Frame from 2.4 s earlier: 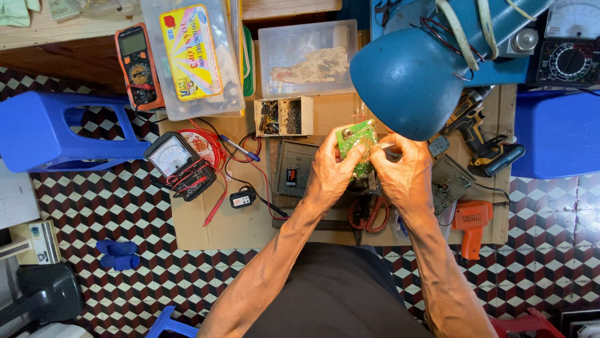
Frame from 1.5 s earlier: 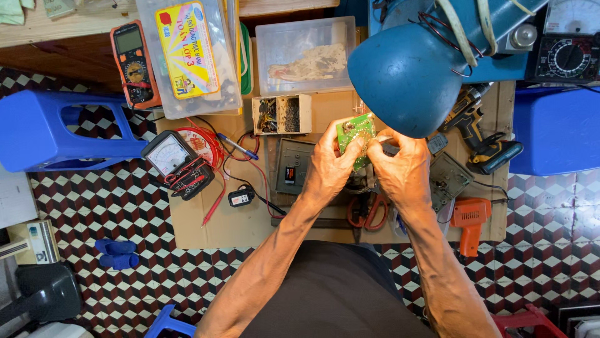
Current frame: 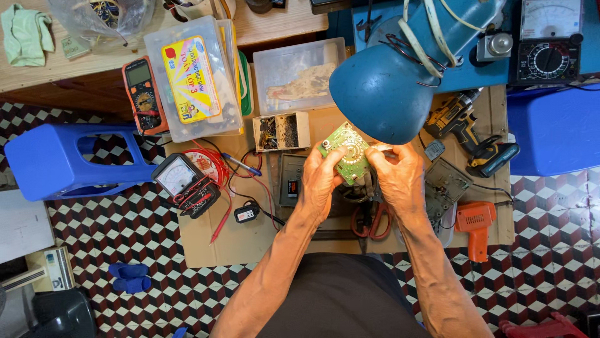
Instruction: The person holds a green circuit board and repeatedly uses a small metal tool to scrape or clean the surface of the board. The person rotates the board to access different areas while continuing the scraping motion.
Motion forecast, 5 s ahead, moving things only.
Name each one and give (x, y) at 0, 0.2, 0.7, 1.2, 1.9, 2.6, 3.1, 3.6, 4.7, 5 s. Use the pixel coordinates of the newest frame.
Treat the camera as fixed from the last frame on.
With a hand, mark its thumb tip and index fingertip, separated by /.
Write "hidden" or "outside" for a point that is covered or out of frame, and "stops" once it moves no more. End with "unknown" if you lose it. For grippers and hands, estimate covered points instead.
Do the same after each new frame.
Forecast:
left hand: (341, 148)/(342, 138) (344, 150)/(344, 140) (338, 150)/(346, 141) (347, 158)/(346, 137) (349, 155)/(348, 132) (351, 153)/(350, 131) stops

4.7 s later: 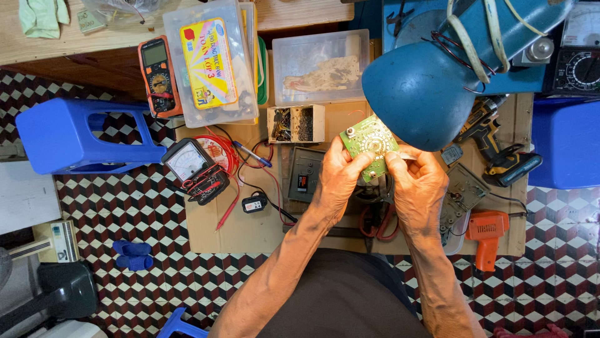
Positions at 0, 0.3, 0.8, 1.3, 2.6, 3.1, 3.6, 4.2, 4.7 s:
small metal scraping tool: (405, 156) (403, 156) (401, 158) (402, 159) (405, 161) (408, 161) (419, 159) (414, 160) (388, 182)
left hand: (371, 153)/(364, 130) (370, 154)/(364, 132) (372, 157)/(368, 132) (372, 153)/(369, 133) (372, 163)/(371, 133) (373, 163)/(373, 136) (366, 161)/(361, 135) (359, 155)/(368, 134) (366, 161)/(361, 132)
right hand: (392, 155)/(393, 149) (391, 156)/(391, 151) (390, 156)/(389, 154) (388, 158)/(390, 155) (391, 158)/(394, 157) (394, 161)/(396, 160) (408, 156)/(409, 155) (401, 161)/(404, 159) (378, 184)/(385, 176)

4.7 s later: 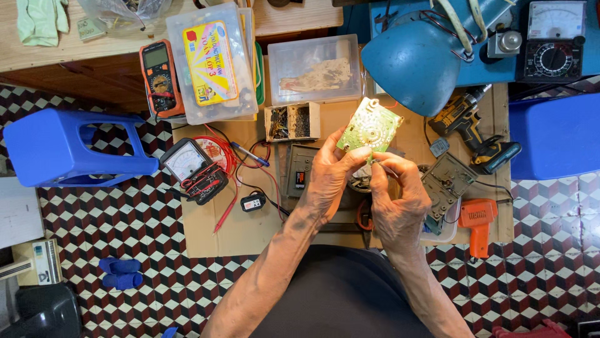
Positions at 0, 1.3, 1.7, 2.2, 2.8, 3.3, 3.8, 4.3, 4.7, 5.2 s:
green circuit board: (370, 130) (370, 141) (374, 140) (375, 141) (372, 146) (372, 147) (371, 147) (371, 150) (372, 149) (373, 145)
small metal scraping tool: (384, 166) (387, 156) (393, 154) (400, 152) (409, 149) (409, 151) (404, 151) (401, 149) stops
left hand: (363, 148)/(356, 125) (362, 154)/(358, 139) (367, 156)/(364, 140) (369, 157)/(366, 142) (363, 154)/(359, 141) (362, 156)/(359, 144) (363, 158)/(359, 145) (363, 159)/(362, 144) (364, 160)/(361, 145) (369, 161)/(360, 145)
right hand: (376, 168)/(382, 161) (374, 154)/(378, 155) (380, 147)/(380, 148) (379, 151)/(379, 153) (400, 145)/(399, 146) (396, 147)/(395, 148) (390, 147)/(390, 149) (388, 147)/(388, 149) (390, 145)/(390, 147) (385, 150)/(386, 152)

